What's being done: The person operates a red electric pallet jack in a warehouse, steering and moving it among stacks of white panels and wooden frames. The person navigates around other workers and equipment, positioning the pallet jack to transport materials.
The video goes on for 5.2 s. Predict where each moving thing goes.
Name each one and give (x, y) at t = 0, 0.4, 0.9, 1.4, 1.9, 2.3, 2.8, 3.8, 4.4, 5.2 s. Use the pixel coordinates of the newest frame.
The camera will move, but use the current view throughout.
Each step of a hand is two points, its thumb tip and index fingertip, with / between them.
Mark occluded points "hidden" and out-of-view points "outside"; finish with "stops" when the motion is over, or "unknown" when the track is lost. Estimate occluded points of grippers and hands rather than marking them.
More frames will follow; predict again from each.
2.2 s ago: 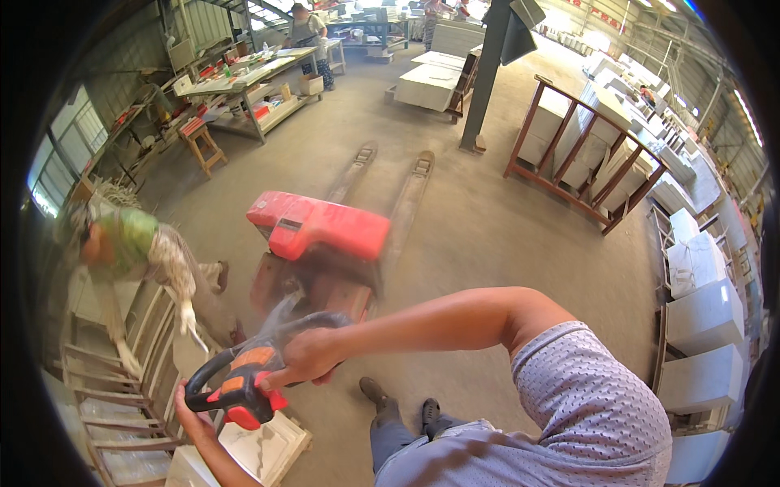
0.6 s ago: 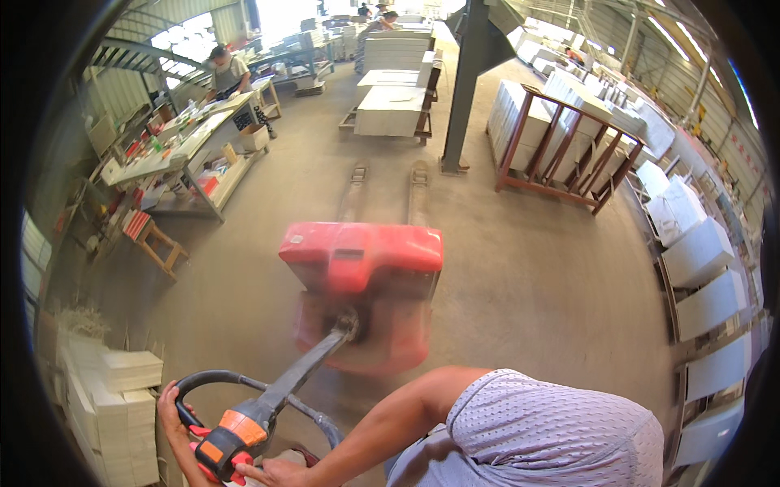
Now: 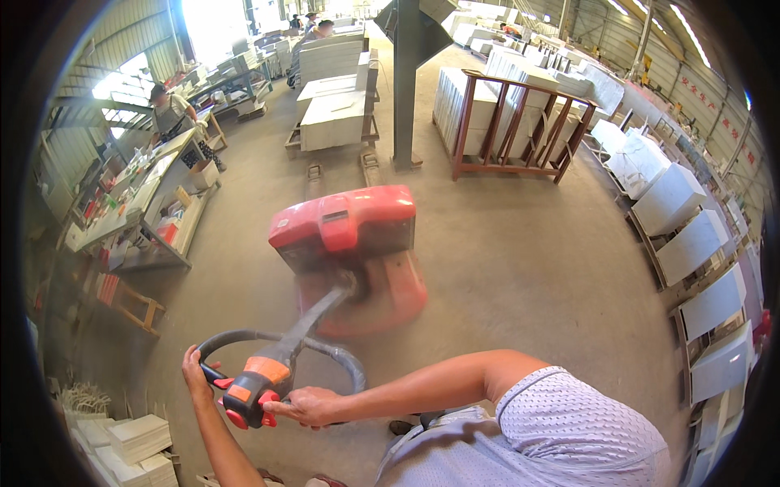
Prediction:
red electric pallet jack: (346, 243) (364, 215) (372, 201) (362, 181) (351, 152) (364, 130) (358, 122) (310, 109) (296, 99) (300, 99)
left hand: (196, 351)/(196, 344) (212, 323)/(213, 317) (235, 306)/(238, 302) (293, 307)/(280, 298) (384, 234)/(357, 239) (396, 186)/(372, 197) (398, 177)/(376, 187) (262, 172)/(264, 185) (256, 156)/(256, 168) (246, 153)/(250, 169)
right hand: (264, 406)/(305, 423) (294, 345)/(334, 372) (315, 311)/(344, 336) (366, 272)/(396, 273) (435, 185)/(446, 190) (430, 141)/(435, 148) (422, 133)/(431, 140) (317, 148)/(333, 150) (304, 135)/(320, 142) (299, 127)/(309, 140)

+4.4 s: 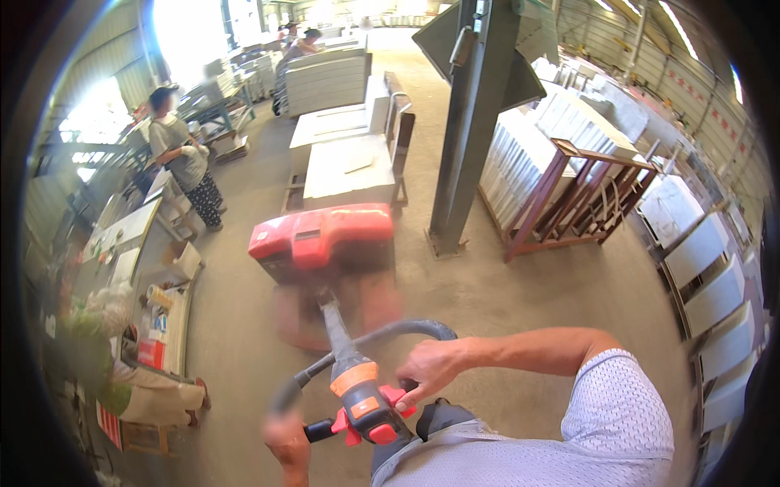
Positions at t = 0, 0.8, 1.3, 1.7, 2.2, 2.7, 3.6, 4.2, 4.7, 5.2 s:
red electric pallet jack: (327, 256) (332, 245) (319, 248) (288, 252) (275, 249) (272, 246) (281, 233) stops
left hand: (290, 413)/(300, 429) (267, 410)/(287, 431) (212, 401)/(232, 424) (153, 345)/(165, 368) (160, 325)/(169, 347) (177, 318)/(188, 339) (192, 316)/(205, 339) (194, 313)/(207, 336) (195, 311)/(205, 333) (207, 315)/(213, 334)
right hand: (402, 409)/(417, 383) (395, 412)/(401, 394) (314, 436)/(345, 435) (205, 414)/(227, 434) (203, 391)/(227, 415) (227, 390)/(252, 380) (261, 391)/(269, 349) (271, 387)/(275, 347) (259, 382)/(267, 342) (266, 386)/(268, 342)

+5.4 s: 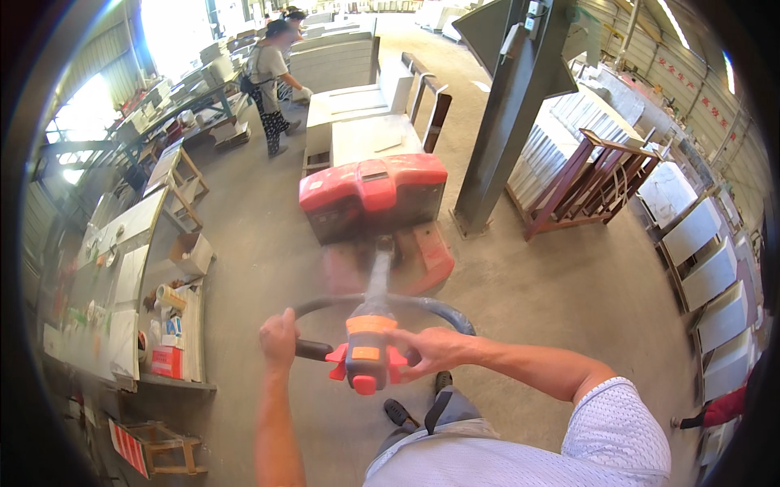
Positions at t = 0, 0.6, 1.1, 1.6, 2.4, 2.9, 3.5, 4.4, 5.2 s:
red electric pallet jack: (375, 209) (373, 196) (345, 199) (314, 225) (226, 285) (211, 330) (224, 368) (216, 371) (202, 317)
metal rack loaded with white slabs: (370, 124) (370, 124) (370, 124) (370, 124) (215, 203) (200, 249) (218, 297) (212, 295) (217, 234)
left hand: (287, 311)/(293, 333) (271, 309)/(280, 334) (247, 293)/(252, 318) (205, 287)/(208, 311) (149, 301)/(152, 319) (134, 345)/(138, 344) (168, 410)/(168, 412) (253, 459)/(257, 464) (216, 404)/(219, 411)
right hand: (403, 382)/(387, 330) (386, 376)/(373, 335) (339, 384)/(335, 337) (258, 394)/(264, 351) (158, 401)/(174, 377) (137, 430)/(158, 426) (193, 485)/(210, 484) (317, 482)/(338, 474) (256, 409)/(286, 407)

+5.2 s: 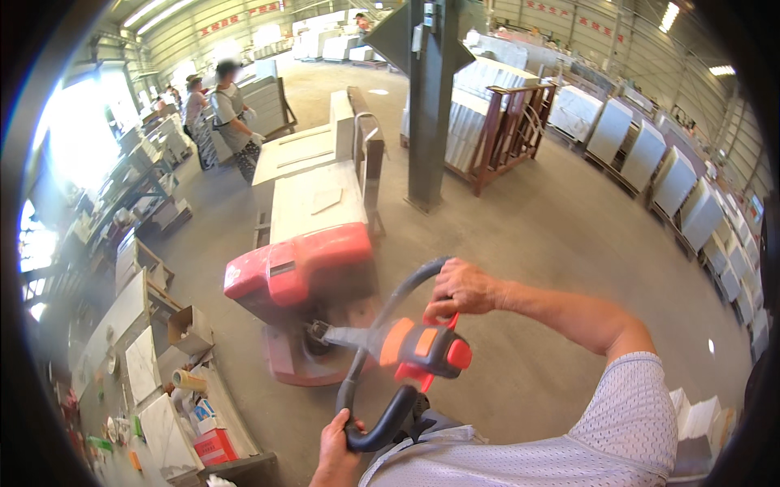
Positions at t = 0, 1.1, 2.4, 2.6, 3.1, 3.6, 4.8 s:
red electric pallet jack: (305, 290) (240, 225) (227, 147) (226, 141) (243, 123) (240, 117) (256, 106)
metal rack loaded with white slabs: (317, 183) (267, 147) (248, 109) (247, 106) (261, 97) (254, 99) (263, 90)
left hand: (341, 410)/(349, 416) (164, 343)/(176, 362) (176, 207)/(176, 219) (184, 194)/(184, 205) (202, 162)/(201, 172) (217, 147)/(215, 156) (238, 126)/(234, 132)
right hand: (429, 316)/(443, 310) (211, 320)/(247, 344) (201, 200)/(216, 218) (207, 186)/(218, 202) (223, 157)/(231, 169) (236, 145)/(241, 155) (253, 131)/(264, 135)

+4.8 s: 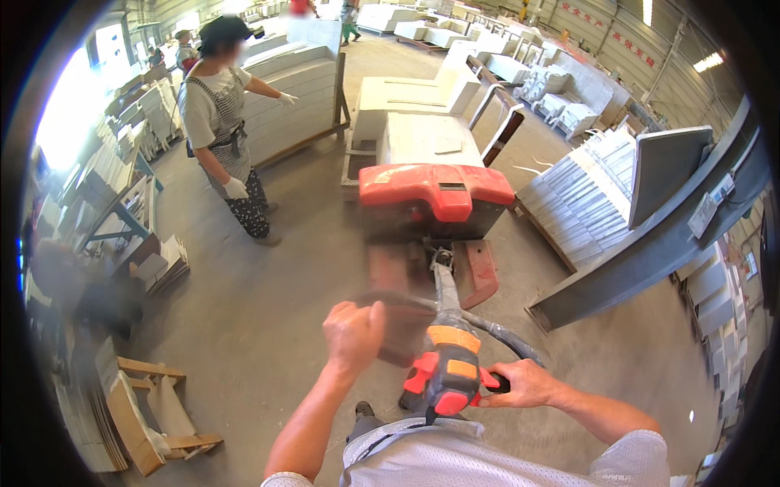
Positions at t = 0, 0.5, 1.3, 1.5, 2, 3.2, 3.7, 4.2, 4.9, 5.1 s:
red electric pallet jack: (435, 217) (440, 233) (490, 290) (507, 304) (508, 367) (574, 392) (539, 344) (457, 248) (414, 165) (405, 154)
metal rack loaded with white slabs: (427, 124) (440, 138) (510, 192) (537, 207) (560, 269) (629, 312) (595, 262) (517, 167) (453, 99) (441, 90)
left hand: (378, 304)/(369, 326) (369, 342)/(359, 364) (353, 409)/(355, 426) (352, 437)/(355, 453) outside (559, 478)/outside (518, 451)/(510, 465) (320, 373)/(330, 390) (227, 224)/(230, 223) (235, 208)/(238, 207)
right hand: (481, 403)/(484, 377) (465, 427)/(481, 414) (467, 478)/(486, 458) outside/(493, 478) outside (608, 426)/(608, 412) (578, 401)/(577, 389) (465, 402)/(476, 387) (301, 262)/(322, 305) (299, 244)/(319, 288)

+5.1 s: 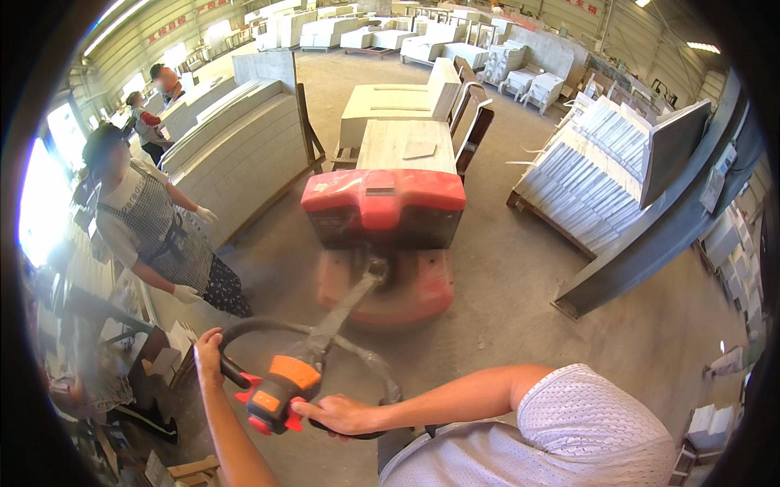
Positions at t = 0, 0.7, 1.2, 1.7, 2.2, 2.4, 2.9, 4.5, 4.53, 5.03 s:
red electric pallet jack: (383, 226) (396, 189) (407, 138) (414, 101) (419, 75) (423, 70) (427, 57) (431, 40) (430, 40) (421, 33)
metal rack loaded with white slabs: (407, 129) (414, 104) (415, 72) (415, 55) (416, 41) (420, 40) (423, 32) (424, 25) (423, 25) (412, 20)
left hand: (217, 335)/(220, 329) (241, 273)/(244, 267) (302, 209)/(301, 209) (347, 143)/(342, 158) (367, 101)/(361, 114) (374, 90)/(368, 103) (387, 79)/(385, 81) (412, 52)/(410, 59) (413, 51)/(410, 59) (418, 44)/(416, 49)
right hand: (295, 402)/(331, 429) (329, 311)/(356, 351) (389, 223)/(410, 256) (423, 146)/(437, 173) (428, 100)/(436, 119) (431, 86)/(440, 106) (440, 68)/(447, 85) (445, 49)/(450, 59) (445, 49)/(450, 58) (443, 42)/(447, 49)

